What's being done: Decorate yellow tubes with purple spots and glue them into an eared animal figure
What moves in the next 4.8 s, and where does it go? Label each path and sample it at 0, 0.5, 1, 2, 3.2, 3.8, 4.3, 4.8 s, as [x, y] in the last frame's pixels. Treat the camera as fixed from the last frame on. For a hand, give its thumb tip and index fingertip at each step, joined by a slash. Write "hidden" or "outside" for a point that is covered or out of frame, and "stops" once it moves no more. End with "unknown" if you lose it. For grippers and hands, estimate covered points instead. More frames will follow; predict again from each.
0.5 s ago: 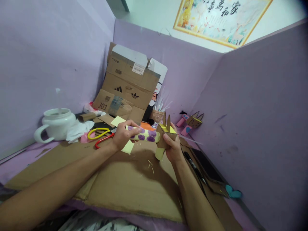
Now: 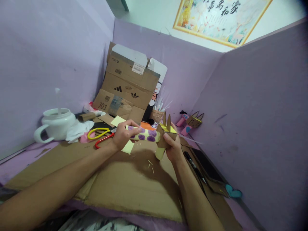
eared cardboard figure with purple-spotted yellow tube: [157, 137] [157, 136] [157, 136] [149, 137] [157, 133] [156, 134] [157, 128] [156, 130]
left hand: [143, 129]/[139, 130] [141, 126]/[139, 128] [141, 126]/[138, 127] [148, 132]/[142, 121] [141, 134]/[145, 120] [140, 135]/[143, 128] [134, 127]/[137, 109] [138, 132]/[143, 122]
right hand: [164, 134]/[169, 122] [166, 134]/[171, 122] [166, 134]/[170, 122] [161, 130]/[151, 130] [163, 138]/[172, 122] [160, 140]/[169, 122] [158, 140]/[169, 127] [159, 137]/[173, 121]

